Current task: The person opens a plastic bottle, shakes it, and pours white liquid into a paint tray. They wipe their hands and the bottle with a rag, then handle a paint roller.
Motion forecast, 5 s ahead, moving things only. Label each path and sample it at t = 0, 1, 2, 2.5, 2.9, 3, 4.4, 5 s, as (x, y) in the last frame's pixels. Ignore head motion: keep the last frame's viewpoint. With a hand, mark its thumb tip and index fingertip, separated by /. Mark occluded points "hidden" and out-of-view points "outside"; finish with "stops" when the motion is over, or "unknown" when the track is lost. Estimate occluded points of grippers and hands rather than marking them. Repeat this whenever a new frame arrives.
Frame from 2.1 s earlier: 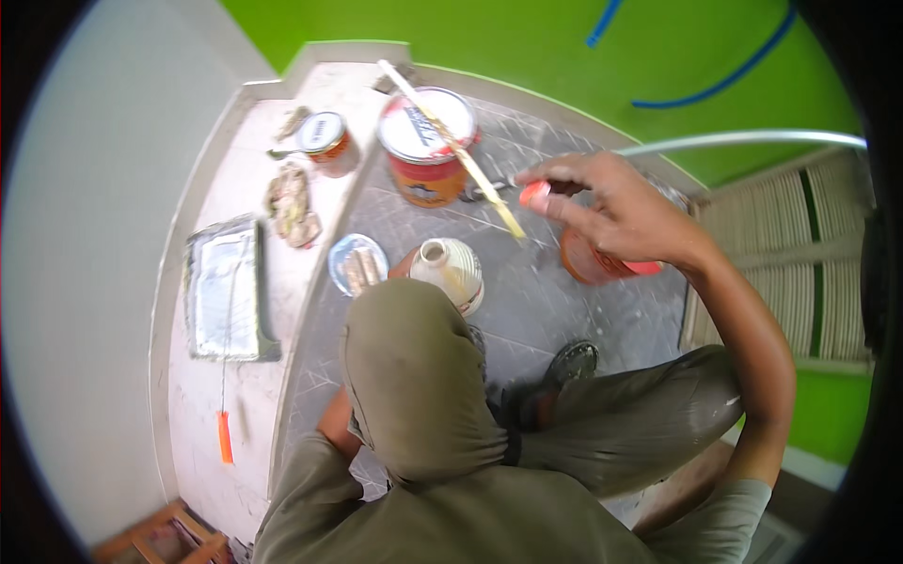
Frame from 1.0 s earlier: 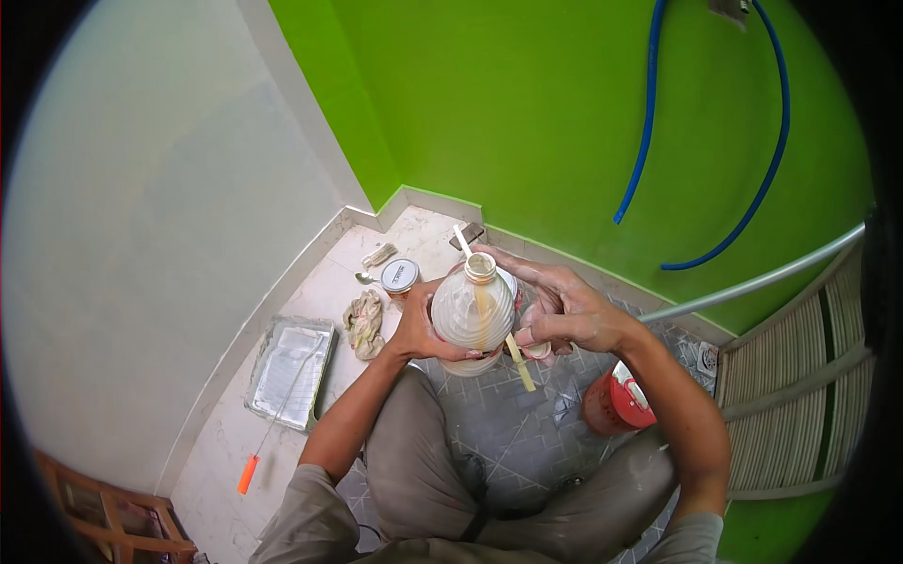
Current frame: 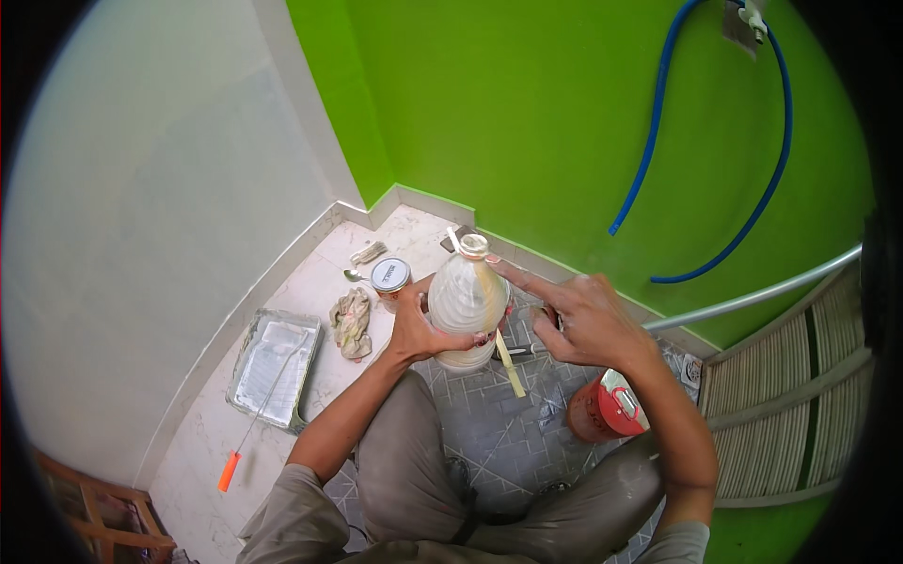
ribbed plastic bottle with red label: (467, 305) (494, 328) (493, 331) (494, 336) (498, 330) (498, 325) (497, 323) (446, 283)
orange-red bottle cap: (531, 338) (516, 278) (522, 296) (528, 307) (530, 291) (535, 285) (545, 292) (436, 227)
left hand: (476, 337)/(470, 280) (493, 363)/(497, 301) (488, 367)/(495, 309) (489, 372)/(499, 311) (495, 367)/(499, 307) (496, 357)/(493, 299) (493, 351)/(487, 289) (472, 307)/(445, 260)
right hand: (539, 310)/(503, 250) (527, 272)/(519, 256) (530, 304)/(517, 268) (527, 313)/(526, 290) (526, 299)/(533, 280) (524, 292)/(535, 276) (524, 280)/(556, 296) (606, 204)/(554, 256)

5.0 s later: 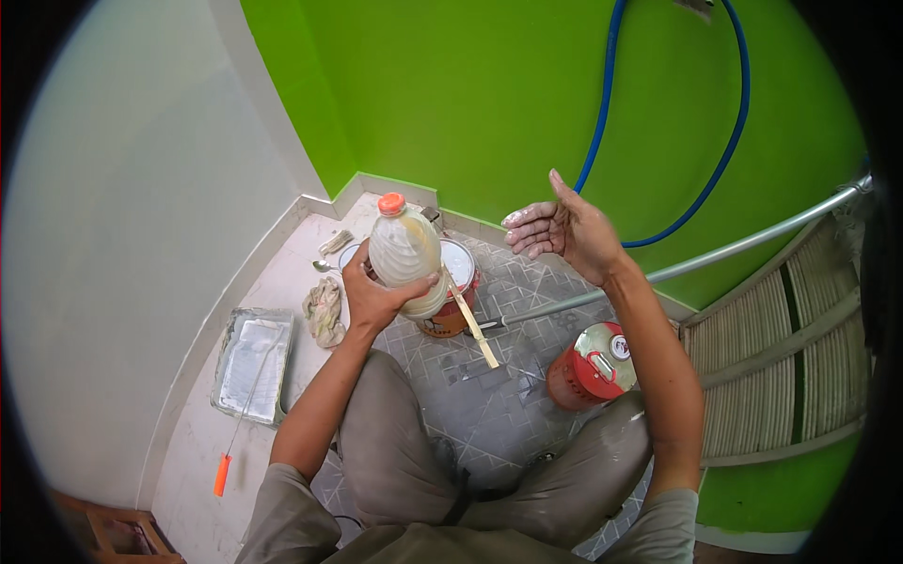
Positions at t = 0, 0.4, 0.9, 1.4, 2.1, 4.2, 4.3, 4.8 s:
ribbed plastic bottle with red label: (406, 257) (401, 252) (438, 265) (420, 270) (361, 277) (380, 284) (390, 257) (356, 296)
orange-red bottle cap: (392, 203) (377, 192) (423, 199) (428, 191) (359, 207) (383, 204) (397, 180) (356, 212)
left hand: (433, 278)/(405, 235) (424, 265)/(394, 228) (461, 290)/(428, 240) (205, 376)/(186, 348) (238, 505)/(243, 506) (121, 335)/(63, 278) (142, 329)/(75, 277) (212, 308)/(156, 277)
right hand: (557, 165)/(510, 221) (460, 281)/(464, 222) (432, 313)/(467, 217) (414, 261)/(419, 239) (354, 267)/(356, 256) (383, 260)/(384, 256) (387, 237)/(385, 232) (355, 282)/(361, 262)

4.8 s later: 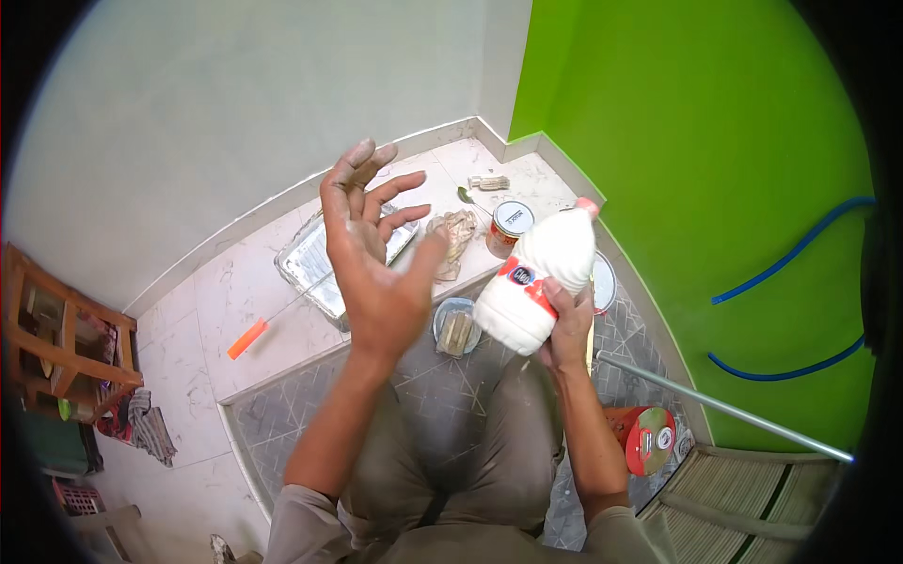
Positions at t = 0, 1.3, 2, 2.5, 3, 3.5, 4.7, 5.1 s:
ribbed plastic bottle with red label: (536, 279) (509, 309) (517, 309) (510, 304) (530, 297) (528, 296) (494, 297) (479, 303)
orange-red bottle cap: (587, 207) (545, 225) (559, 234) (556, 230) (579, 232) (579, 234) (527, 221) (487, 240)
left hand: (436, 228)/(368, 140) (370, 255)/(355, 236) (386, 257)/(376, 240) (390, 259)/(379, 238) (392, 256)/(383, 237) (399, 262)/(388, 242) (408, 262)/(402, 239) (489, 340)/(475, 275)
right hand: (552, 271)/(555, 249) (525, 295)/(521, 269) (535, 299)/(532, 271) (518, 300)/(530, 268) (541, 293)/(539, 270) (547, 288)/(538, 270) (475, 308)/(551, 255) (454, 324)/(546, 265)

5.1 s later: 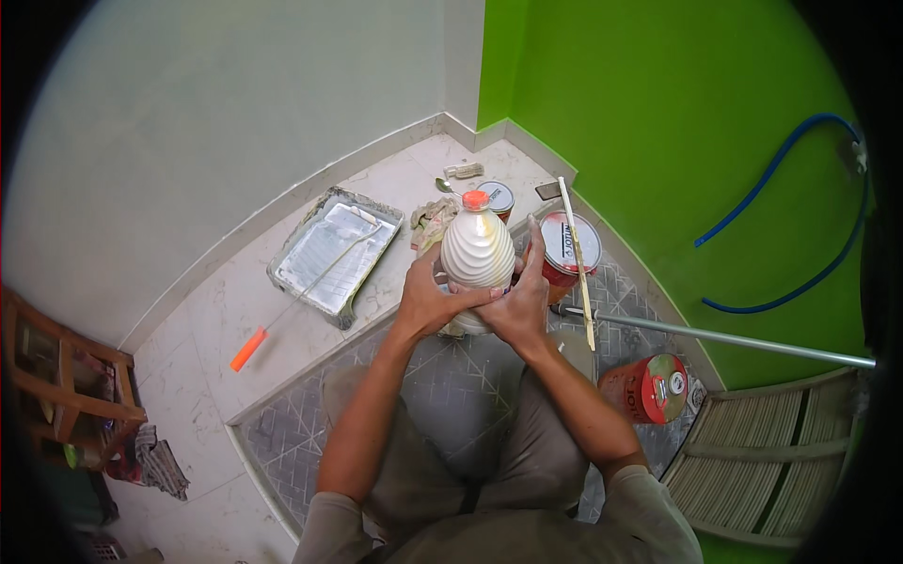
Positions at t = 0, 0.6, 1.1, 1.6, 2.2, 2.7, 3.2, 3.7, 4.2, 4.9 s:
ribbed plastic bottle with red label: (477, 261) (474, 297) (546, 257) (524, 277) (548, 246) (547, 250) (542, 276) (540, 279) (530, 280) (515, 260)
orange-red bottle cap: (476, 200) (477, 221) (584, 189) (557, 200) (591, 188) (587, 185) (579, 197) (574, 196) (564, 195) (545, 193)
left hand: (492, 292)/(468, 238) (466, 311)/(460, 260) (387, 224)/(391, 211) (414, 235)/(411, 214) (414, 240)/(411, 218) stops
right hand: (456, 284)/(533, 217) (455, 331)/(473, 261) (545, 253)/(538, 240) (519, 274)/(529, 240) (540, 246)/(531, 234) (547, 253)/(536, 231) (550, 269)/(545, 246) (541, 284)/(536, 250) (529, 282)/(528, 243) (521, 265)/(516, 236)

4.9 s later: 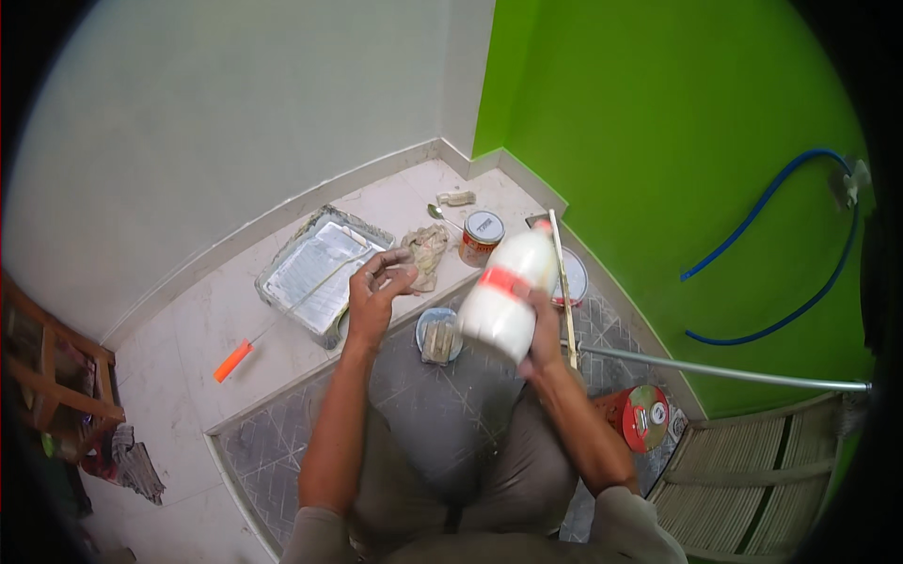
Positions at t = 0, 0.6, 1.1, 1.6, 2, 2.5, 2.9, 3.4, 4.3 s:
ribbed plastic bottle with red label: (508, 292) (520, 281) (502, 291) (491, 296) (522, 262) (530, 262) (510, 303) (510, 316) (524, 287)
orange-red bottle cap: (542, 227) (554, 202) (533, 204) (519, 214) (563, 205) (570, 212) (544, 217) (529, 235) (558, 220)
right hand: (514, 297)/(510, 268) (529, 285)/(512, 260) (509, 288)/(502, 253) (498, 287)/(492, 261) (528, 251)/(511, 229) (544, 250)/(519, 239) (520, 303)/(513, 262) (533, 298)/(517, 268) (528, 289)/(504, 280)

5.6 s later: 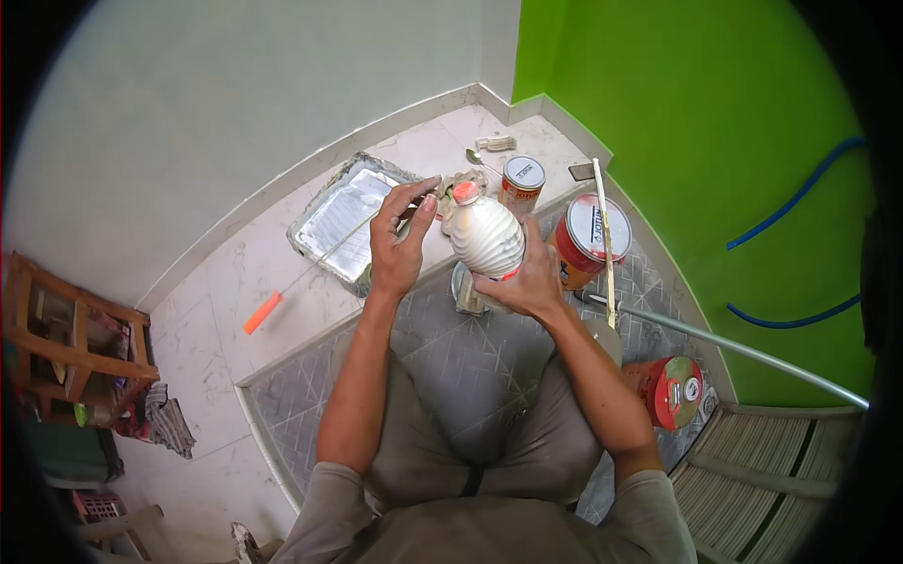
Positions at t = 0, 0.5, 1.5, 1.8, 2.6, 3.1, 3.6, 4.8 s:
ribbed plastic bottle with red label: (487, 237) (481, 250) (488, 256) (488, 267) (473, 286) (470, 296) (463, 272) (454, 260)
orange-red bottle cap: (464, 192) (447, 213) (468, 221) (484, 233) (444, 261) (438, 255) hidden (421, 227)
left hand: (431, 198)/(434, 179) (447, 214)/(448, 197) (465, 217)/(465, 203) (488, 233)/(482, 206) (448, 251)/(433, 239) (443, 250)/(417, 249) (440, 224)/(407, 246) (423, 232)/(417, 217)
right hand: (475, 272)/(508, 219) (478, 286)/(505, 226) (481, 291)/(508, 227) (479, 305)/(500, 227) (474, 326)/(487, 250) (471, 333)/(479, 259) (465, 308)/(488, 242) (454, 294)/(471, 231)

